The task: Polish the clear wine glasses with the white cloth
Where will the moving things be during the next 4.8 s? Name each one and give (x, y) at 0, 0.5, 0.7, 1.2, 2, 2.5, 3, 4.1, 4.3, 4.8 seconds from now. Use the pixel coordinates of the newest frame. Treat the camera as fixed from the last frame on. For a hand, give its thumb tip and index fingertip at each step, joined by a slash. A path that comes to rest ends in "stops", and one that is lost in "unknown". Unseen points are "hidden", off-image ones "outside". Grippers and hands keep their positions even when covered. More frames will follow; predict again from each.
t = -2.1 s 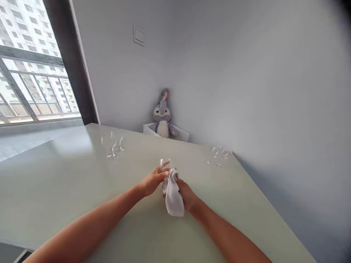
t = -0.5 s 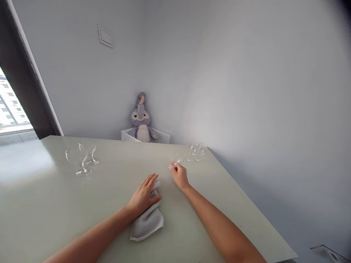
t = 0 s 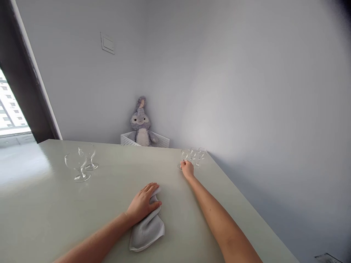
white cloth: (148, 226) (148, 227) (148, 220) (148, 223) (168, 209) (169, 201) (152, 221) (169, 202) (164, 202) (176, 191)
clear wine glass: (76, 164) (76, 164) (76, 164) (72, 168) (110, 166) (128, 167) (129, 169) (130, 168) (132, 169) (150, 180)
left hand: (158, 202)/(160, 187) (156, 195)/(157, 183) (138, 177)/(136, 174) (86, 168)/(71, 171) (120, 167)/(111, 163) (134, 173)/(127, 168) (135, 174)/(128, 168) (135, 174)/(129, 169) (137, 175)/(130, 169) (151, 188)/(146, 171)
right hand: (182, 162)/(181, 164) (183, 165)/(183, 164) (172, 176)/(171, 178) (150, 212)/(149, 209) (162, 197)/(168, 197) (169, 189)/(167, 192) (158, 203)/(157, 197) (173, 184)/(172, 179) (165, 195)/(164, 186) (176, 178)/(174, 178)

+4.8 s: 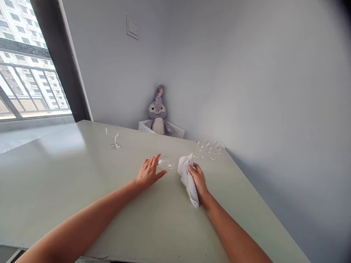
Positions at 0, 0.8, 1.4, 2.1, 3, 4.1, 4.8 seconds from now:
white cloth: (188, 178) (170, 198) (171, 197) (170, 195) (168, 186) (170, 181) (173, 184)
clear wine glass: (164, 164) (170, 171) (169, 170) (171, 170) (169, 168) (172, 174) (172, 176)
left hand: (165, 171)/(161, 155) (169, 178)/(168, 163) (168, 177)/(167, 162) (168, 176)/(167, 162) (166, 175)/(165, 161) (166, 173)/(167, 171) (168, 180)/(169, 172)
right hand: (189, 166)/(187, 166) (175, 176)/(173, 184) (175, 173)/(173, 181) (174, 176)/(177, 178) (169, 181)/(166, 171) (176, 179)/(172, 178) (173, 186)/(170, 187)

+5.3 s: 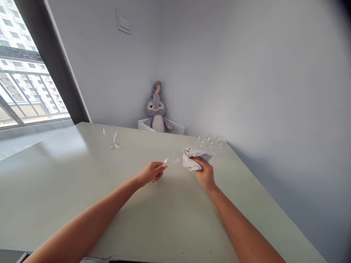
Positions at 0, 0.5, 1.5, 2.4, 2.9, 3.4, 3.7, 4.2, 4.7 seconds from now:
white cloth: (192, 159) (181, 163) (176, 175) (181, 165) (166, 182) (169, 187) (169, 186) (166, 185) (166, 185)
clear wine glass: (170, 164) (176, 177) (178, 165) (169, 165) (153, 154) (187, 164) (203, 154) (199, 152) (197, 153)
left hand: (166, 166)/(167, 172) (172, 183)/(171, 184) (173, 177)/(176, 161) (169, 168)/(164, 156) (160, 159)/(150, 149) (177, 189)/(175, 165) (175, 184)/(175, 168) (163, 167)/(162, 158) (118, 147)/(112, 147)
right hand: (193, 165)/(187, 161) (177, 174)/(176, 177) (174, 175)/(171, 171) (181, 167)/(178, 167) (168, 182)/(168, 175) (186, 167)/(183, 169) (199, 159)/(200, 165) (201, 160)/(201, 158) (172, 170)/(171, 169)

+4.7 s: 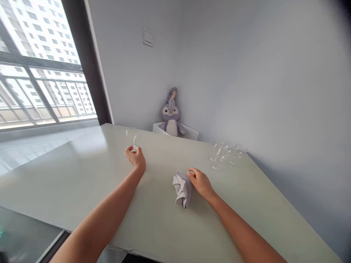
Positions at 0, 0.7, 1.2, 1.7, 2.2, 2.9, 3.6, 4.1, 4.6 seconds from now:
white cloth: (182, 188) (193, 177) (198, 180) (186, 194) (190, 192) (187, 194) (189, 187) (193, 166) (202, 189)
clear wine glass: (132, 139) (144, 142) (170, 158) (179, 167) (188, 174) (187, 177) (187, 180) (180, 167) (196, 179)
left hand: (138, 148)/(133, 147) (146, 143)/(142, 142) (168, 165)/(166, 154) (179, 174)/(177, 161) (178, 174)/(185, 167) (182, 181)/(182, 173) (180, 186)/(171, 189) (178, 171)/(173, 180) (186, 185)/(187, 178)
right hand: (188, 175)/(187, 174) (199, 172)/(204, 177) (205, 169)/(203, 172) (194, 175)/(188, 174) (191, 177)/(183, 175) (186, 188)/(182, 182) (190, 191)/(181, 192) (193, 181)/(190, 169) (203, 167)/(193, 175)

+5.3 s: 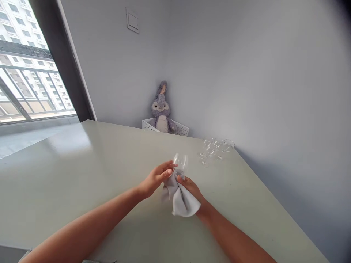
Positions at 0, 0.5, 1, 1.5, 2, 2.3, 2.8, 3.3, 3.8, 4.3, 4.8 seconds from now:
white cloth: (180, 197) (178, 180) (176, 185) (168, 213) (168, 207) (170, 205) (167, 207) (165, 204) (178, 187) (179, 197) (190, 203)
clear wine glass: (180, 166) (169, 174) (163, 168) (169, 182) (231, 158) (222, 154) (215, 156) stops
left hand: (171, 172)/(177, 165) (169, 168)/(166, 166) (173, 177)/(163, 161) (176, 190)/(169, 169) (176, 187)/(177, 174) (174, 184)/(177, 178) (175, 184)/(177, 179) (161, 179)/(167, 172) (163, 164)/(159, 162) (159, 182)/(165, 174) (162, 183)/(160, 185)
right hand: (178, 178)/(174, 183) (179, 181)/(177, 180) (184, 172)/(176, 178) (177, 179)/(174, 175) (221, 162)/(219, 163) (218, 160)/(216, 163) (214, 160)/(213, 162) (174, 209)/(180, 207) (205, 183)/(206, 186) (208, 192)/(216, 192) (211, 196)/(220, 198)

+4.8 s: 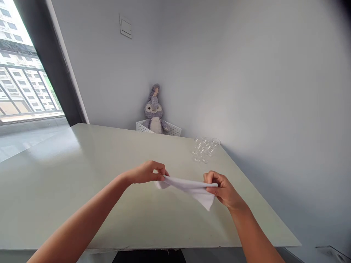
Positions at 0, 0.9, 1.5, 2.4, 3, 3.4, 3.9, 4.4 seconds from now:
white cloth: (188, 188) (173, 174) (167, 149) (18, 166) (110, 159) (175, 203) (42, 194) (113, 191)
left hand: (164, 176)/(162, 178) (170, 170)/(172, 158) (173, 152)/(171, 146) (38, 158)/(24, 158) (120, 159)/(117, 154) (180, 222)/(185, 201) (58, 189)/(48, 183) (121, 197)/(116, 181)
right hand: (204, 182)/(210, 183) (187, 174)/(187, 180) (194, 170)/(193, 174) (195, 171)/(194, 175) (194, 170)/(193, 175) (198, 170)/(196, 173) (199, 170)/(197, 172) (196, 170)/(195, 175)

